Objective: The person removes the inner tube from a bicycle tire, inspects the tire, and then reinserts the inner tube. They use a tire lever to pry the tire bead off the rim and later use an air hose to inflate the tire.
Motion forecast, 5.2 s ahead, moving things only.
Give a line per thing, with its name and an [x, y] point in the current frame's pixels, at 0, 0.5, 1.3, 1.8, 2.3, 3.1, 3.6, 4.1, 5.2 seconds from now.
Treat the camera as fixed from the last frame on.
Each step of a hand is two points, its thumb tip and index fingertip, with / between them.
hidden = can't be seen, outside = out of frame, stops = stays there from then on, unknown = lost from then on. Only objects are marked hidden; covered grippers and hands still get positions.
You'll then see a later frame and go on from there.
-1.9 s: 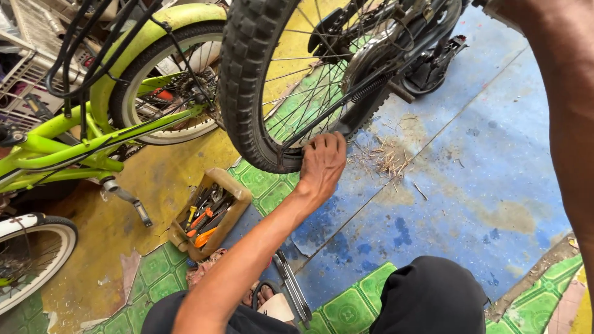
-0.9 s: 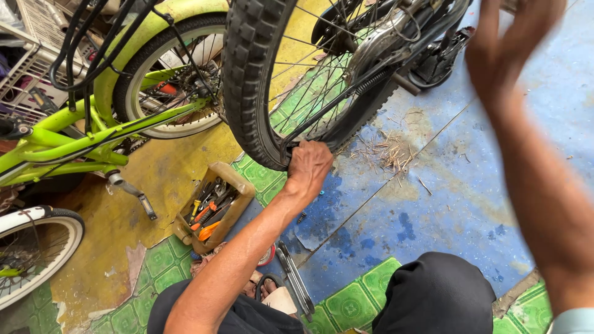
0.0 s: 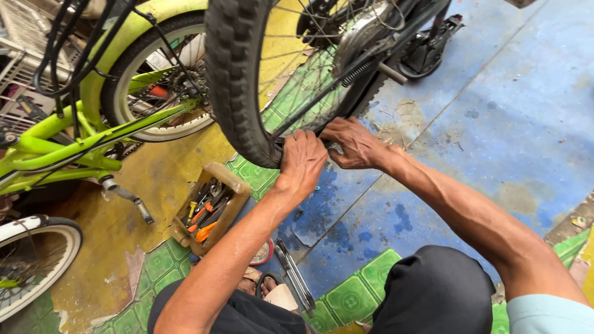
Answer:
left hand: [312, 155]/[310, 149] [306, 155]/[307, 148] [307, 157]/[310, 144] [310, 155]/[311, 148] [310, 161]/[307, 150] [309, 158]/[304, 153] [300, 156]/[296, 154] [301, 154]/[298, 148] [312, 157]/[308, 151]
right hand: [333, 152]/[322, 136] [371, 77]/[386, 58] outside/[448, 6] unknown

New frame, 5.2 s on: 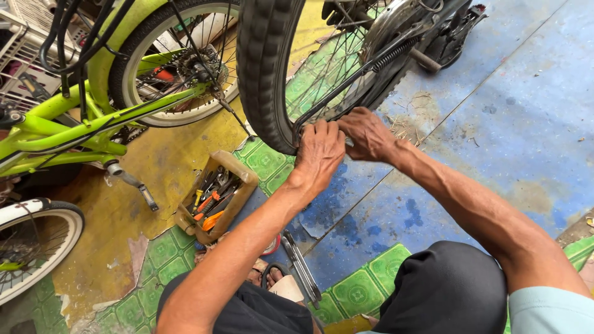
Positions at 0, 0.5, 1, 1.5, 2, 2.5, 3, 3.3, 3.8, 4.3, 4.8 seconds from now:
left hand: [326, 148]/[323, 141] [321, 145]/[317, 152] [330, 143]/[325, 140] [330, 141]/[324, 139] [341, 150]/[346, 130] [326, 134]/[312, 125] [318, 137]/[282, 115] [321, 137]/[297, 120] [300, 138]/[297, 128] [291, 134]/[288, 126] [301, 137]/[279, 110]
right hand: [341, 142]/[337, 130] [375, 104]/[368, 96] [351, 137]/[343, 126] [365, 123]/[362, 102] [357, 141]/[346, 118] [339, 132]/[335, 105] [359, 94]/[364, 95] [352, 94]/[359, 101] [346, 120]/[356, 114] [332, 131]/[334, 117] [317, 131]/[318, 119]

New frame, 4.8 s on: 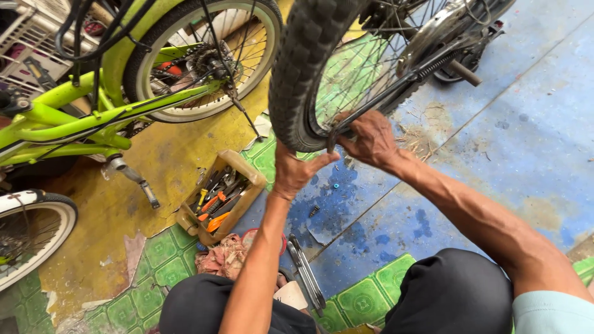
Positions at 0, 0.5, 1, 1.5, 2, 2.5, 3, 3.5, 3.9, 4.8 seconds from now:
left hand: [331, 144]/[307, 115] [320, 138]/[317, 135] [321, 135]/[311, 124] [323, 141]/[321, 137] [321, 138]/[296, 112] [316, 130]/[286, 99] [329, 140]/[319, 134] [321, 136]/[307, 120] [329, 134]/[310, 116] [317, 130]/[293, 110]
right hand: [335, 137]/[337, 125] [355, 137]/[352, 115] [342, 136]/[343, 120] [338, 146]/[343, 126] [347, 137]/[340, 121] [332, 137]/[330, 121] [349, 138]/[353, 124] [335, 139]/[331, 120] [354, 134]/[356, 122] [334, 143]/[334, 122]

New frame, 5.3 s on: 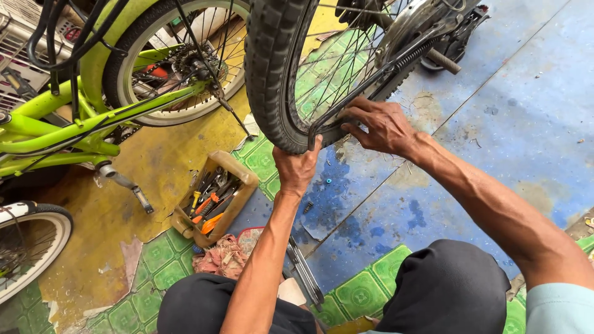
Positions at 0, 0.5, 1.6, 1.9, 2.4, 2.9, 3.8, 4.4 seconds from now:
black bicycle rear wheel with knobby tire: [332, 54] [333, 54] [331, 87] [328, 100] [330, 100] [334, 83] [332, 56] [335, 54]
flat silver tire lever: [307, 269] [307, 269] [307, 269] [307, 269] [310, 265] [324, 266] [406, 119] [381, 113]
left hand: [320, 137]/[315, 140] [309, 137]/[310, 138] [316, 132]/[301, 126] [320, 135]/[303, 120] [321, 135]/[305, 119] [318, 134]/[309, 129] [331, 130]/[320, 126] [329, 135]/[322, 133]
right hand: [344, 127]/[345, 116] [346, 124]/[351, 111] [342, 219]/[336, 212] [317, 262]/[312, 257] [318, 271]/[315, 264] [327, 267]/[326, 258] [401, 117]/[403, 116] [379, 114]/[385, 114]

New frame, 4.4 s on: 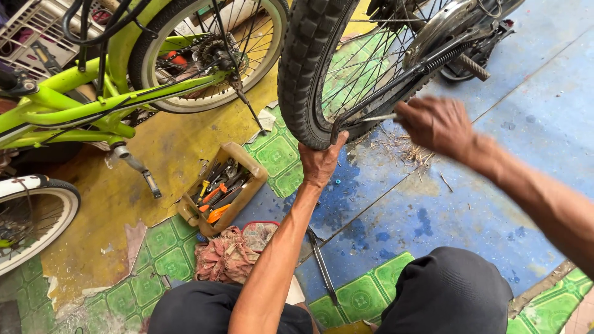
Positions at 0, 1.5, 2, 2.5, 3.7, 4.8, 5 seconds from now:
black bicycle rear wheel with knobby tire: [360, 54] [358, 61] [359, 62] [361, 60] [360, 63] stops
flat silver tire lever: [404, 115] [400, 111] [379, 160] [370, 156] [415, 104] [398, 112] [399, 138]
left hand: [346, 135]/[339, 133] [341, 136]/[336, 125] [329, 136]/[335, 130] [320, 124]/[314, 116] [334, 137]/[334, 125] [330, 137]/[339, 126] [328, 139]/[339, 128]
right hand: [397, 118]/[403, 119] [402, 109]/[398, 110] [374, 157]/[372, 161] [355, 151]/[359, 154] [388, 112]/[399, 113] [369, 123]/[386, 115] [373, 137]/[385, 140]

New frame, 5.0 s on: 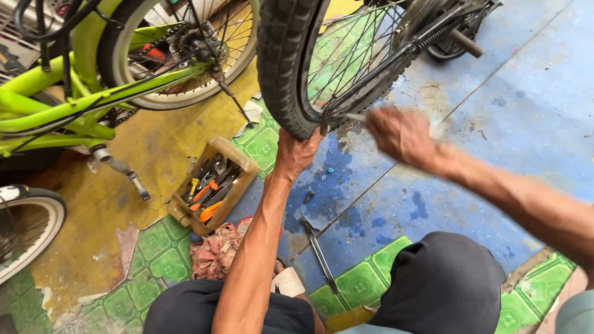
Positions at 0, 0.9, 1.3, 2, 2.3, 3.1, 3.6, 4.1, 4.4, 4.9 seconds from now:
black bicycle rear wheel with knobby tire: [343, 50] [340, 55] [343, 62] [337, 76] [340, 76] [336, 89] stops
flat silver tire lever: [390, 122] [364, 198] [343, 239] stops
small dark valve piece: [308, 198] [308, 198] [308, 198] [329, 165] [387, 162] [373, 162] [312, 192] [253, 196] [254, 198] hidden
red-rimmed container lid: [251, 227] [251, 227] [251, 227] [251, 227] [251, 227] [251, 227] [250, 226] [236, 219] [193, 231] [205, 232]
left hand: [317, 128]/[327, 115] [327, 129]/[309, 107] [317, 122]/[311, 116] [319, 136]/[292, 96] [307, 135]/[299, 102] [208, 178]/[204, 170] [271, 242]/[261, 208] [276, 230]/[249, 201] [241, 236]/[224, 216] [250, 242]/[235, 219]
right hand: [364, 123]/[376, 125] [349, 192]/[353, 191] [339, 211]/[336, 202] [335, 168]/[333, 163] [394, 160]/[390, 166] [385, 156]/[386, 159] [329, 193]/[346, 189] [273, 191]/[286, 194] [278, 199]/[279, 198] [298, 204]/[294, 208]

